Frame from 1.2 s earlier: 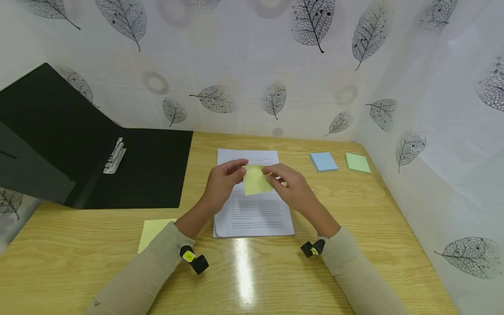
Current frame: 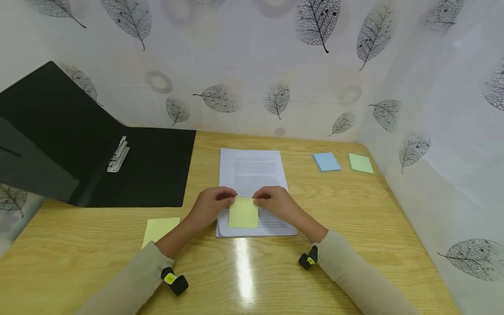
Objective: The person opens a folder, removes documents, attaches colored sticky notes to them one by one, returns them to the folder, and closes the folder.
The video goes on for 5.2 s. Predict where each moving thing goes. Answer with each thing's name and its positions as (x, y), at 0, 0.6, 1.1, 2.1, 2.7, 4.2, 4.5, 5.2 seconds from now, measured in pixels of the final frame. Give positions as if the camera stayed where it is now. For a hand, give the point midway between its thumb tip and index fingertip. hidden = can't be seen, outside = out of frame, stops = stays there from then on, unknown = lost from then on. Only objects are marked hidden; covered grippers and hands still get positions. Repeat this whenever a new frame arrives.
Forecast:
blue sticky note pad: (327, 162) (327, 162) (327, 162) (327, 162) (327, 162) (324, 162) (325, 163) (295, 171)
left hand: (236, 197) (241, 202) (241, 204) (241, 200) (229, 206) (227, 207) (227, 207) (246, 187)
right hand: (253, 201) (259, 204) (259, 206) (264, 202) (282, 208) (322, 156) (322, 155) (297, 161)

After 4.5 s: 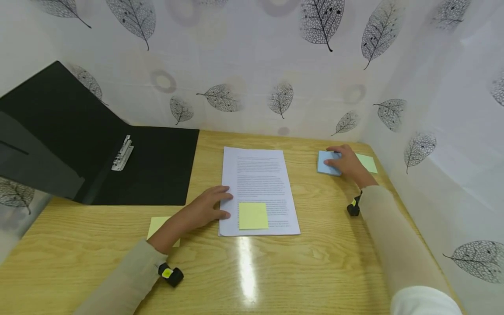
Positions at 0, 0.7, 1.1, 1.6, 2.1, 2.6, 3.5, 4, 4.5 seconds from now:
blue sticky note pad: (328, 163) (298, 170) (271, 176) (258, 180) (255, 177) (256, 178) (260, 189) (257, 186) (253, 185)
blue sticky note: hidden hidden hidden hidden hidden hidden hidden (270, 175) (280, 167)
left hand: (230, 206) (249, 186) (256, 173) (245, 163) (247, 166) (246, 168) (255, 176) (250, 174) (245, 174)
right hand: (326, 155) (300, 160) (276, 166) (268, 181) (259, 183) (261, 186) (261, 184) (275, 172) (289, 162)

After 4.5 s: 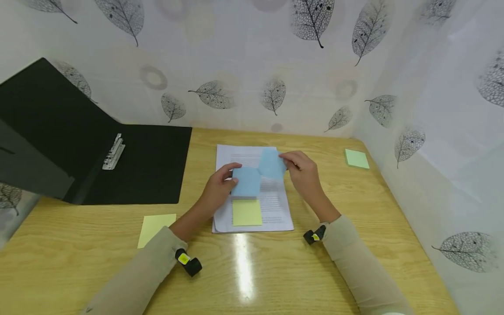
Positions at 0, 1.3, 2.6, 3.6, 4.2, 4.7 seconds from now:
blue sticky note pad: (246, 182) (111, 226) (108, 230) stops
blue sticky note: (272, 164) (274, 163) (272, 162) (260, 177) (262, 180) (266, 183)
left hand: (238, 172) (98, 211) (211, 175) (251, 164) (254, 167) (257, 171)
right hand: (281, 158) (283, 157) (281, 158) (263, 170) (272, 168) (274, 172)

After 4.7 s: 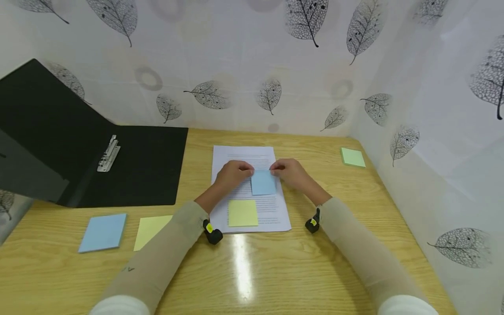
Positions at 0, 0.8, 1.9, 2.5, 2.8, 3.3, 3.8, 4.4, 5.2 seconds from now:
left hand: (254, 171) (253, 174) (251, 170) (257, 202) (256, 222) (255, 217) (231, 173) (175, 155) (119, 160)
right hand: (270, 172) (268, 174) (275, 171) (269, 174) (269, 174) (273, 170) (285, 180) (275, 196) (276, 196)

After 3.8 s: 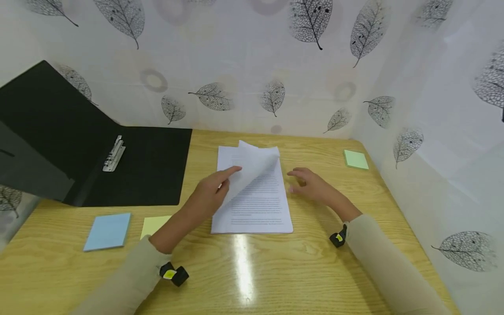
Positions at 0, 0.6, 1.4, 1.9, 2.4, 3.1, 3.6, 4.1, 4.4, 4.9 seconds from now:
left hand: (235, 174) (179, 155) (125, 160) (124, 167) (121, 168) (215, 191) (225, 205) stops
right hand: (288, 182) (278, 197) (279, 198) (279, 198) (279, 198) (281, 202) (284, 203) (331, 160) (353, 154) (357, 155)

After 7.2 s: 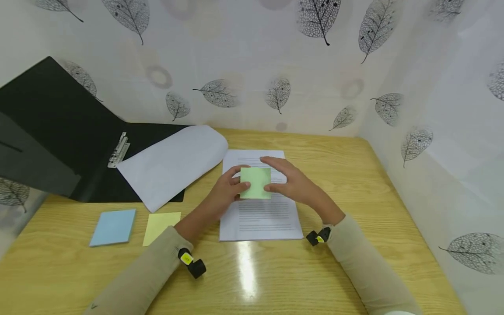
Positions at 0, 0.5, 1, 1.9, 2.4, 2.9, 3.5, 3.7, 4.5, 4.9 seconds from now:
green sticky note pad: (255, 183) (254, 182) (252, 185) (251, 198) (257, 192) (257, 196) (252, 185) (250, 185) (246, 177) (217, 182)
green sticky note: hidden hidden hidden hidden hidden hidden (261, 179) (263, 173) (276, 158) (281, 155)
left hand: (250, 175) (246, 172) (247, 173) (249, 176) (254, 176) (253, 179) (246, 173) (243, 171) (238, 166) (205, 169)
right hand: (261, 174) (256, 182) (254, 190) (258, 195) (264, 177) (255, 184) (262, 175) (267, 168) (284, 155) (290, 152)

